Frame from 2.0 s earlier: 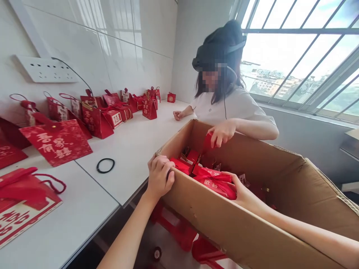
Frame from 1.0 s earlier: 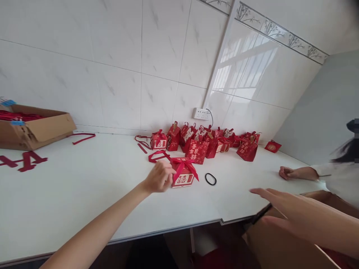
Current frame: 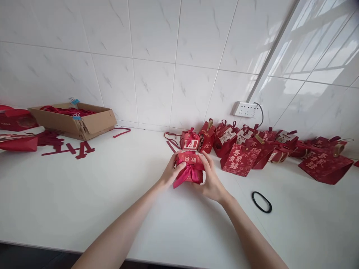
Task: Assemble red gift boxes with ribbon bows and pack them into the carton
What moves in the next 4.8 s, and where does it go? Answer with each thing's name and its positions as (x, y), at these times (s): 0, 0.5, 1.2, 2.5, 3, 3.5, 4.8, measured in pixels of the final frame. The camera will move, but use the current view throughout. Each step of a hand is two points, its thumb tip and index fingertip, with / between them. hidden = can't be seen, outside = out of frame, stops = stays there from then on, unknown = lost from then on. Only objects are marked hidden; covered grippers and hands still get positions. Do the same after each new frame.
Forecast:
red gift box with pink bow and cord handles: (189, 167) (190, 169) (192, 169) (192, 169) (266, 231) hidden hidden
left hand: (186, 162)/(182, 152) (183, 161)/(177, 155) (181, 159)/(179, 165) (179, 161)/(177, 167) (183, 163)/(183, 167) outside unknown
right hand: (193, 183)/(198, 154) (204, 163)/(203, 170) (206, 163)/(202, 169) (197, 183)/(203, 156) (281, 264)/(308, 216) unknown

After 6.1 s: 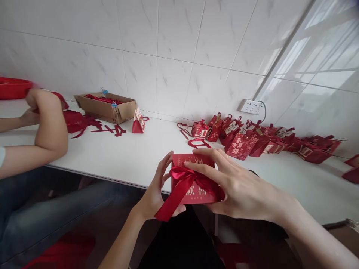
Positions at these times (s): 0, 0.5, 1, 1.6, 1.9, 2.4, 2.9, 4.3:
red gift box with dark red satin bow: (194, 179) (210, 181) (214, 177) (208, 175) (203, 178) (206, 174) (207, 180) (240, 178)
left hand: (186, 209)/(171, 155) (183, 191)/(183, 161) (200, 178)/(192, 150) (194, 192)/(181, 153) (175, 179)/(178, 153) (181, 182)/(182, 157) (160, 165)/(180, 158) (223, 184)/(212, 159)
right hand: (208, 196)/(185, 161) (217, 201)/(219, 160) (211, 210)/(223, 165) (205, 210)/(215, 163) (206, 193)/(212, 158) (221, 167)/(203, 171) (220, 177)/(205, 169) (249, 196)/(240, 184)

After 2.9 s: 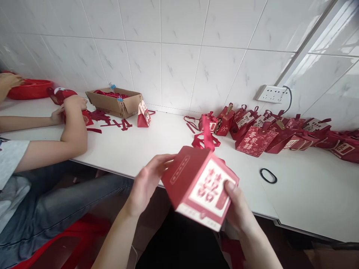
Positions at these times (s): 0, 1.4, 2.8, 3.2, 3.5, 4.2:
red gift box with dark red satin bow: (200, 185) (227, 185) (245, 187) (272, 203) hidden hidden
left hand: (150, 164)/(176, 155) (226, 186)/(216, 157) (230, 169)/(228, 171) (262, 204)/(256, 179) (338, 232)/(337, 222) outside
right hand: (222, 180)/(206, 168) (257, 204)/(248, 187) (256, 208)/(265, 179) (274, 229)/(312, 201) unknown

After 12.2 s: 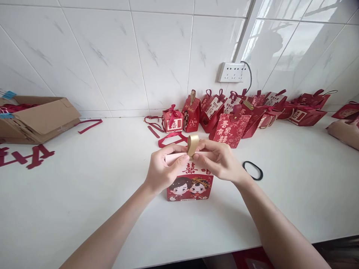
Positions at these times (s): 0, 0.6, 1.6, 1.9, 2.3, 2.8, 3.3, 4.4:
cartoon couple gift box with gold loop: (190, 179) (190, 179) (190, 179) (190, 178) (194, 165) (186, 148) (177, 135) (181, 146)
left hand: (189, 156)/(188, 155) (187, 156)/(187, 155) (191, 160)/(186, 160) (190, 167)/(191, 157) (187, 176)/(191, 158) (176, 154)/(178, 147) (158, 142)/(165, 139) (172, 149)/(176, 137)
right hand: (195, 156)/(194, 160) (194, 158)/(193, 159) (194, 159)/(197, 161) (195, 158)/(198, 158) (201, 137)/(204, 143) (205, 133)/(202, 129) (195, 138)/(192, 133) unknown

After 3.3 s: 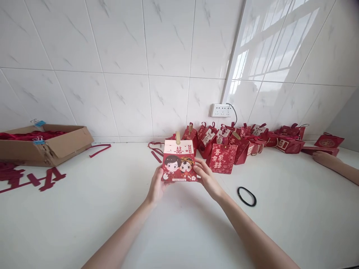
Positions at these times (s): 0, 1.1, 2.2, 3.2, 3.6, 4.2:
cartoon couple gift box with gold loop: (179, 161) (183, 171) (183, 162) (181, 173) (182, 166) (179, 171)
left hand: (164, 167)/(169, 165) (175, 174)/(178, 163) (172, 168)/(173, 165) (182, 180)/(169, 157) (164, 171)/(174, 164) (171, 169)/(172, 168)

